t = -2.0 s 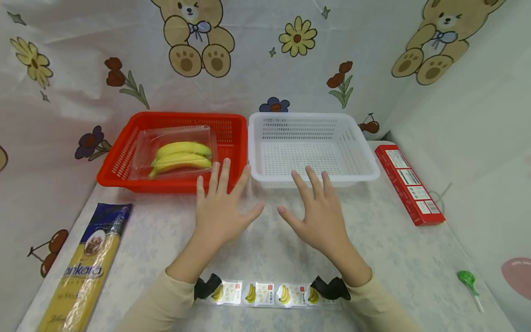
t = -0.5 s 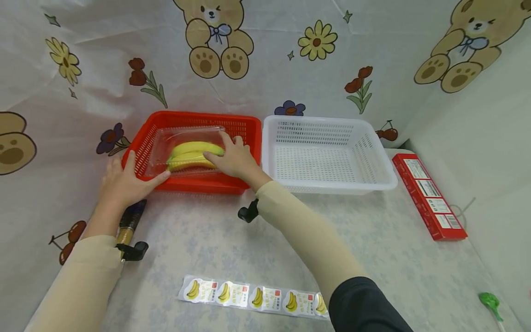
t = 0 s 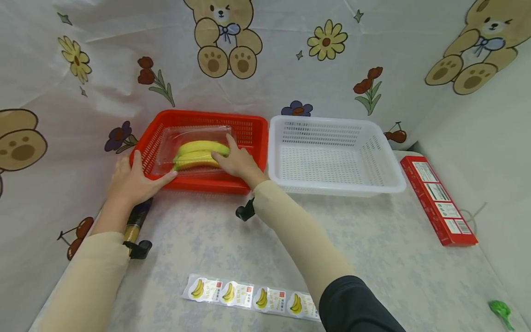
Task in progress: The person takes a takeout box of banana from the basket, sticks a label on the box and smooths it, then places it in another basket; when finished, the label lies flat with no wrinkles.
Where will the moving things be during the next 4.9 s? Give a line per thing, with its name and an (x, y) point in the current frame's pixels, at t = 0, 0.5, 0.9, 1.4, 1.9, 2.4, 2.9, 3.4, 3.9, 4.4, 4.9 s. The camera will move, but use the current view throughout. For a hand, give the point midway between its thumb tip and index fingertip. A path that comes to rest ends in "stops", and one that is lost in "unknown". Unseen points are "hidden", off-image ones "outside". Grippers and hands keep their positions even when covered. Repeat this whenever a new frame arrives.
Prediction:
clear plastic takeout box of bananas: (194, 150) (195, 150) (196, 144) (206, 136) (225, 138) (246, 141) (259, 147) (268, 162) (278, 188) (286, 212) (293, 228)
left hand: (155, 161) (155, 162) (155, 162) (155, 162) (155, 162) (156, 158) (204, 141) (232, 159) (243, 187) (252, 214) (259, 233)
right hand: (221, 142) (223, 138) (226, 131) (242, 121) (268, 126) (292, 131) (305, 139) (317, 159) (327, 189) (336, 221) (340, 240)

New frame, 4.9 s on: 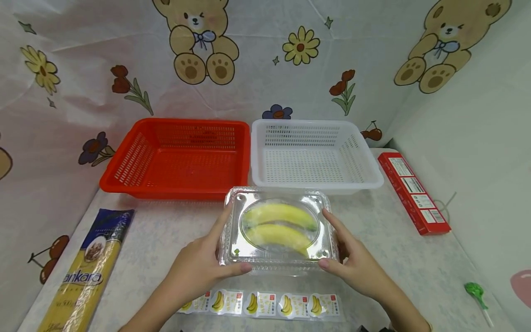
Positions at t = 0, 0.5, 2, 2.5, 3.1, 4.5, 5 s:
clear plastic takeout box of bananas: (278, 229) (288, 233) (298, 229) stops
white label sticker with banana picture: (324, 304) (324, 304) (324, 304) (324, 304) (324, 304) (325, 300) (330, 288)
left hand: (244, 236) (259, 239) (285, 239) (318, 308) (322, 313) (324, 305) (325, 291)
right hand: (324, 237) (333, 242) (352, 242) (353, 295) (336, 312) (336, 302) (341, 291)

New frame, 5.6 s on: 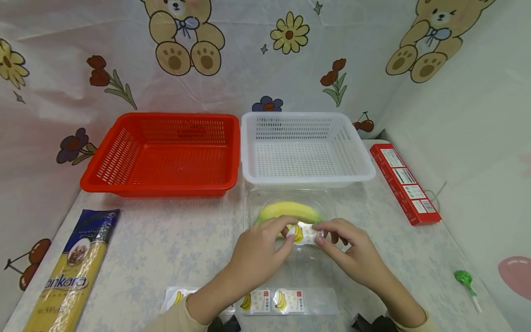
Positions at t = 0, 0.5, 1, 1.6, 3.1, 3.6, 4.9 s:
white label sticker with banana picture: (307, 234) (291, 211) (292, 210) (291, 210) (290, 211) stops
left hand: (300, 232) (288, 207) (285, 206) (286, 211) (279, 214) (276, 217) (264, 224)
right hand: (319, 238) (302, 213) (300, 211) (300, 212) (303, 213) (313, 211) (364, 163)

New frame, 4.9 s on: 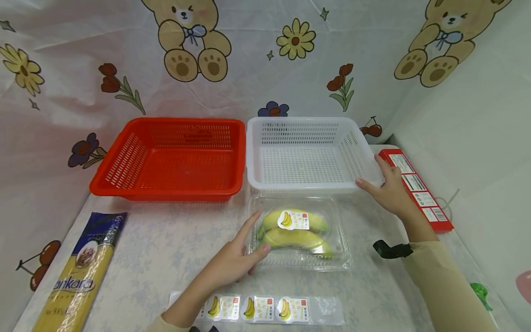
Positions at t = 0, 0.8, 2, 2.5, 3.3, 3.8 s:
clear plastic takeout box of bananas: (297, 232) (291, 248) (305, 157) (310, 146) (309, 156) (307, 158)
white label sticker with banana picture: (294, 220) (286, 236) (299, 142) (308, 128) (310, 144) (304, 148)
left hand: (268, 229) (250, 245) (262, 150) (283, 130) (292, 143) (285, 152)

